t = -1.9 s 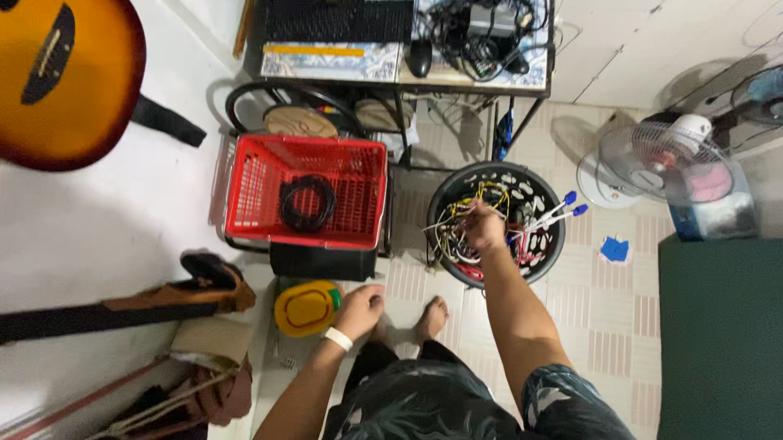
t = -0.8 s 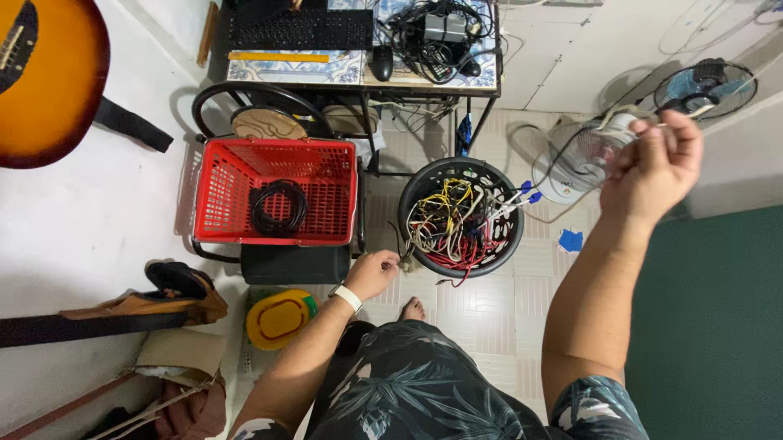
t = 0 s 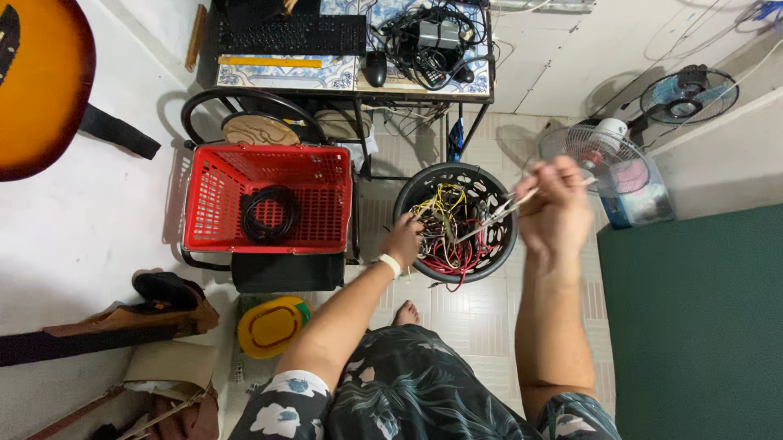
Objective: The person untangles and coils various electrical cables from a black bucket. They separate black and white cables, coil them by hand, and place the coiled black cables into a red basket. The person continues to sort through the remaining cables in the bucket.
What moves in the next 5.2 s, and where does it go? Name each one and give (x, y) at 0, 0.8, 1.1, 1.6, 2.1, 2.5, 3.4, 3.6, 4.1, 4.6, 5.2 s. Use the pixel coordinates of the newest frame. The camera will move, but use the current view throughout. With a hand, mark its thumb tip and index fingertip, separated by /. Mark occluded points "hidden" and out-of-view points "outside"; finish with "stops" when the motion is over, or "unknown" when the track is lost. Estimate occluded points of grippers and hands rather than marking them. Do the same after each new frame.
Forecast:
white electrical cable: (504, 210) (550, 206) (523, 192) (428, 157) (440, 126) (537, 171) (468, 192) (457, 200) (452, 188) (381, 217) (368, 212)
left hand: (416, 239)/(419, 230) (412, 242)/(408, 221) (410, 246)/(414, 240) (398, 182)/(402, 186) (427, 167)/(435, 161) (402, 213)/(407, 181) (434, 208)/(451, 215) (429, 215)/(436, 223) (390, 216)/(389, 223) (347, 227)/(341, 235) (355, 211)/(363, 209)
right hand: (551, 168)/(561, 160) (627, 160)/(643, 154) (588, 146)/(598, 143) (491, 188)/(491, 186) (419, 235)/(426, 216) (505, 171)/(499, 176) (451, 207)/(446, 216) (457, 194)/(458, 185) (409, 203)/(417, 199) (391, 203)/(389, 208) (373, 225)/(379, 218)

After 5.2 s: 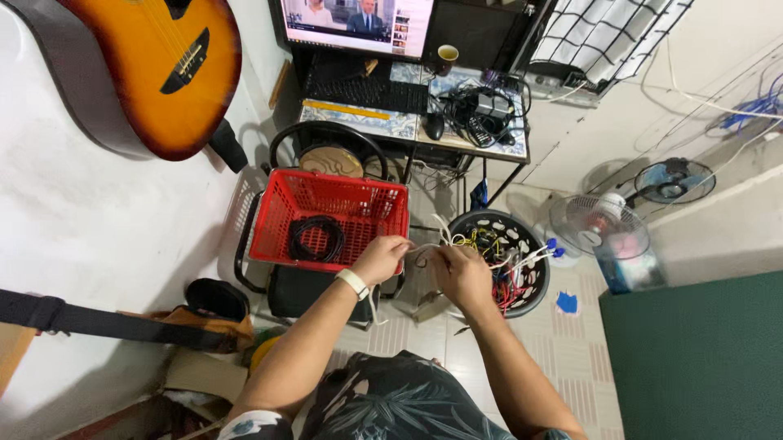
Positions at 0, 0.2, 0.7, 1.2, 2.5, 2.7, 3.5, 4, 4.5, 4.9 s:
white electrical cable: (423, 247) (433, 246) (444, 249) (454, 249) (438, 247) (434, 248) (438, 239) (438, 246) (432, 249) (428, 245)
left hand: (410, 245)/(415, 245) (416, 246)/(420, 248) (428, 237)/(423, 246) (448, 251)/(438, 256) (396, 251)/(399, 251) (385, 250)/(385, 251) (419, 235)/(419, 242) (432, 244)/(425, 247) (409, 247)/(405, 248) (403, 241)/(402, 239)
right hand: (431, 257)/(435, 252) (444, 251)/(447, 245) (463, 253)/(455, 262) (453, 264)/(454, 264) (485, 240)/(485, 248) (466, 251)/(473, 247) (449, 249)/(453, 236) (446, 250)/(452, 251) (451, 259)/(451, 259) (457, 249)/(455, 248)

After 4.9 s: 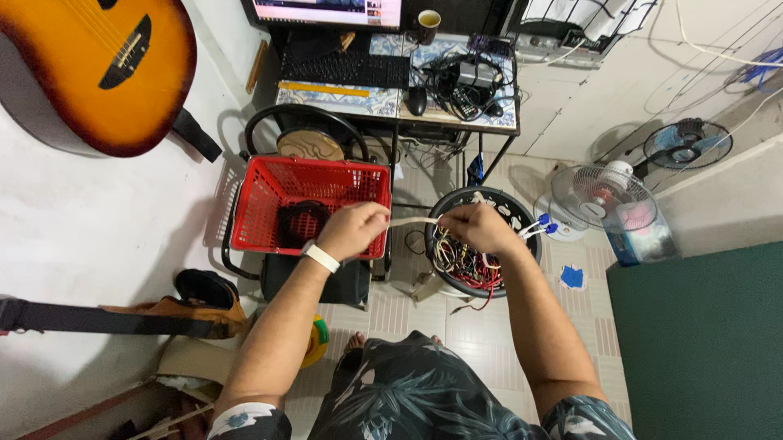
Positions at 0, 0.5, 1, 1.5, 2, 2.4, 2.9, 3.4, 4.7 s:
white electrical cable: (414, 220) (419, 208) (391, 217) (389, 240) (398, 233) (395, 224) (405, 214) (392, 232) (358, 190)
left hand: (386, 217)/(386, 215) (407, 201)/(412, 211) (380, 195)/(388, 205) (365, 191)/(373, 204) (369, 188)/(375, 201) (349, 178)/(365, 187) (350, 181)/(368, 186) (349, 173)/(361, 180) (371, 192)/(385, 198)
right hand: (444, 223)/(443, 222) (429, 215)/(428, 209) (414, 226)/(410, 201) (398, 250)/(390, 223) (406, 225)/(413, 223) (411, 231)/(416, 225) (434, 214)/(443, 227) (412, 250)/(412, 247) (411, 245)/(411, 239)

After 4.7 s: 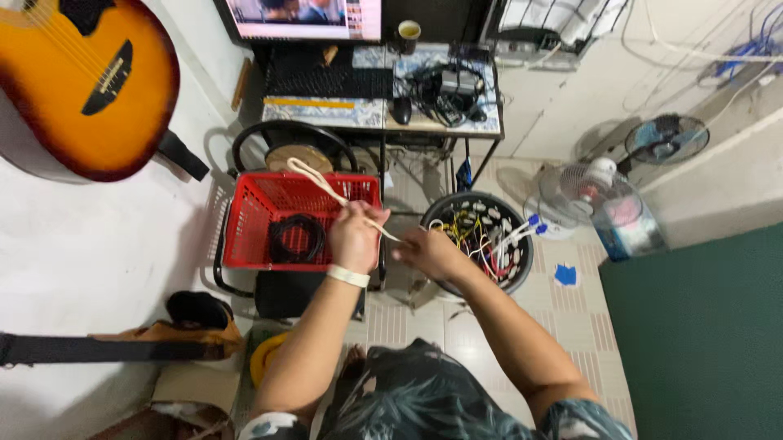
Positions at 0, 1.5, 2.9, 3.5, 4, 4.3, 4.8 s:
white electrical cable: (343, 202) (399, 231) (398, 257) (404, 254) (412, 242) (416, 246) (413, 225)
left hand: (356, 202)/(370, 207) (396, 260)/(380, 247) (390, 275)/(385, 272) (392, 275)/(400, 275) (412, 253)/(407, 253) (408, 251)/(407, 267) (406, 233)/(422, 226)
right hand: (399, 252)/(399, 246) (429, 243)/(416, 226) (418, 260)/(413, 244) (429, 249)/(420, 242) (420, 245)/(412, 230) (430, 246)/(431, 239) (429, 213)/(409, 212)

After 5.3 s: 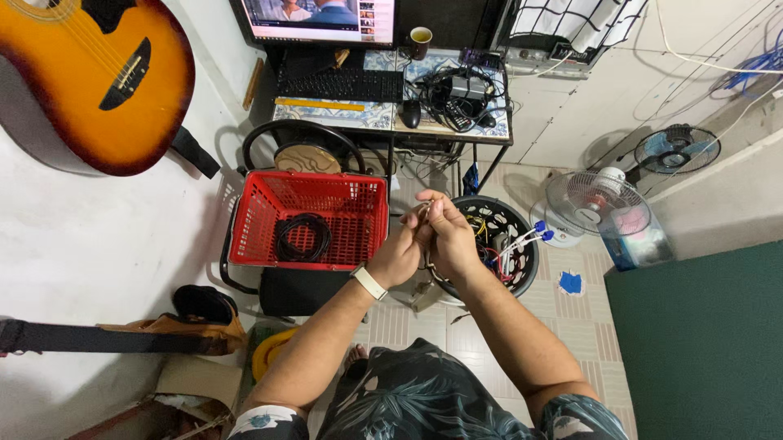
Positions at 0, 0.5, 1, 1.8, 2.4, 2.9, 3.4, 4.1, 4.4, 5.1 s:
white electrical cable: (425, 215) (431, 236) (433, 229) (348, 189) (408, 223) (422, 211) (411, 211) (412, 217) (405, 215) (416, 226)
left hand: (427, 226)/(436, 209) (436, 242)/(444, 241) (431, 240)/(433, 241) (343, 193)/(354, 207) (394, 236)/(389, 252) (412, 239)/(414, 249) (400, 232)/(383, 232) (402, 239)/(382, 241) (396, 238)/(396, 249) (398, 246)/(391, 265)
right hand: (437, 203)/(423, 200) (478, 172)/(464, 181) (480, 173)/(465, 183) (407, 244)/(411, 241) (417, 235)/(417, 189) (426, 217)/(423, 182) (431, 223)/(435, 220) (421, 228)/(427, 223) (427, 228)/(431, 185) (435, 246)/(427, 206)

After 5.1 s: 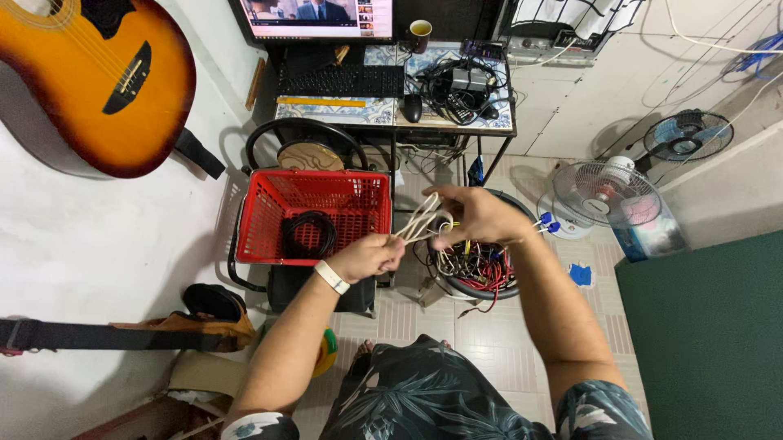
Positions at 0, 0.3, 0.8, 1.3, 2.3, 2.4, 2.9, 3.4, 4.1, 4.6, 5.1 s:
white electrical cable: (418, 220) (410, 221) (434, 225) (425, 218) (424, 229) (425, 227) (374, 199) (395, 226) (342, 207) (396, 217) (410, 222)
left hand: (401, 241)/(395, 260) (390, 237)/(387, 255) (420, 242)/(415, 264) (416, 242)/(417, 261) (431, 262)/(444, 241) (427, 259)/(438, 240) (381, 203)/(390, 206) (397, 229)/(395, 226) (350, 223)/(349, 216) (383, 230)/(381, 225) (399, 233)/(400, 225)
right hand: (437, 239)/(429, 200) (447, 210)/(446, 201) (434, 197)/(440, 211) (422, 210)/(426, 182) (413, 200)/(409, 214) (413, 203)/(411, 202) (420, 228)/(407, 219) (430, 231)/(421, 239) (510, 179)/(529, 165) (396, 246)/(403, 229) (403, 249)/(405, 245)

